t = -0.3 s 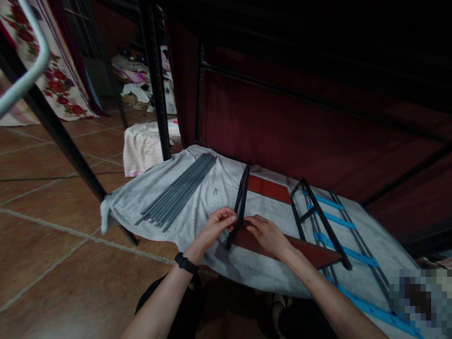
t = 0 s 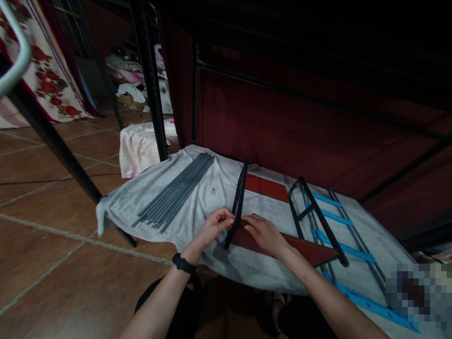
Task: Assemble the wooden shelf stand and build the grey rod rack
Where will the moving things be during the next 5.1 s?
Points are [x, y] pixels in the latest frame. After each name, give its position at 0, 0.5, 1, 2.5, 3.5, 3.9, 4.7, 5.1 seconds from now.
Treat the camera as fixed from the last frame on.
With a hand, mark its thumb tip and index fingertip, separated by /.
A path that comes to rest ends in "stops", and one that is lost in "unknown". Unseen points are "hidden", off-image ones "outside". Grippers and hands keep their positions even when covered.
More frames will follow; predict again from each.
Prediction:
black metal side frame: [238, 202] [238, 202] [239, 203] [249, 198] [257, 193] [255, 193] [252, 197] [251, 198]
red-brown wooden shelf board: [288, 247] [288, 246] [288, 246] [283, 243] [281, 241] [278, 241] [280, 243] [281, 245]
left hand: [236, 220]/[233, 220] [236, 219]/[234, 219] [236, 221]/[234, 221] [239, 209]/[236, 207] [251, 209]/[241, 208] [246, 208]/[236, 207] [239, 215]/[230, 216] [238, 215]/[233, 216]
right hand: [247, 226]/[238, 222] [246, 225]/[238, 222] [246, 225]/[238, 223] [367, 265]/[357, 257] [344, 245]/[333, 250] [338, 244]/[328, 248] [339, 251]/[330, 253] [338, 252]/[329, 252]

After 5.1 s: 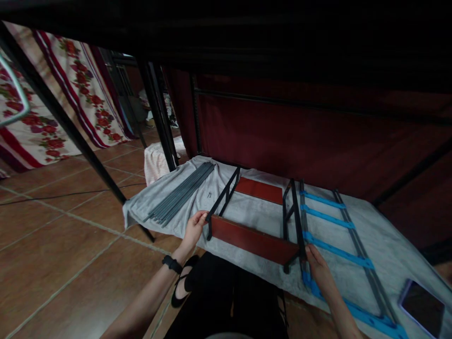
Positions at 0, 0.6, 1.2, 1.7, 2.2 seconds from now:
red-brown wooden shelf board: [253, 241] [250, 238] [251, 232] [255, 231] [247, 217]
right hand: [306, 250]/[302, 251] [305, 248]/[303, 252] [308, 246]/[305, 257] [305, 245]/[304, 254] [308, 238]/[305, 238]

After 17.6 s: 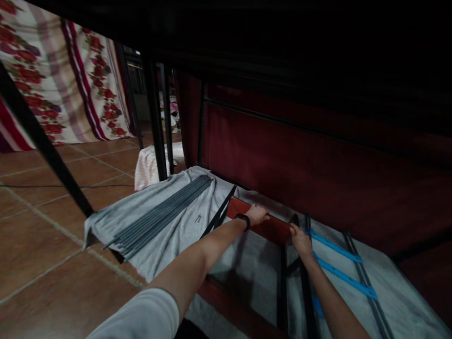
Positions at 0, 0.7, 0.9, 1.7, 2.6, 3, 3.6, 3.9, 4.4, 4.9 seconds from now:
small metal screw: hidden hidden hidden [239, 191] [288, 219] [306, 235] [298, 227] stops
left hand: [268, 216]/[267, 216] [197, 220]/[198, 220] unknown
right hand: [292, 230]/[289, 224] [291, 233]/[292, 224] [291, 233]/[292, 225] [290, 233]/[291, 222] [294, 214]/[290, 212] [310, 230]/[302, 230] [301, 230]/[294, 227] stops

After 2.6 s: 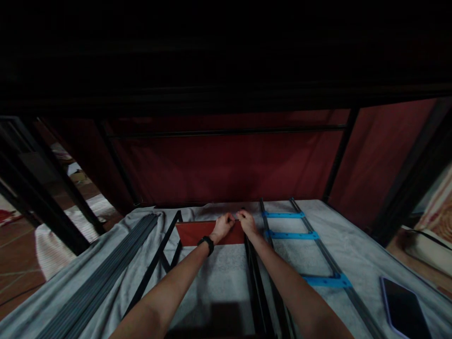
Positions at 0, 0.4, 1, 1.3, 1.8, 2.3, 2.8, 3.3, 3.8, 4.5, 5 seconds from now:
small metal screw: [236, 218] [255, 223] [248, 220] stops
right hand: [238, 211]/[235, 211] [256, 217]/[252, 220] [251, 221]/[245, 222] stops

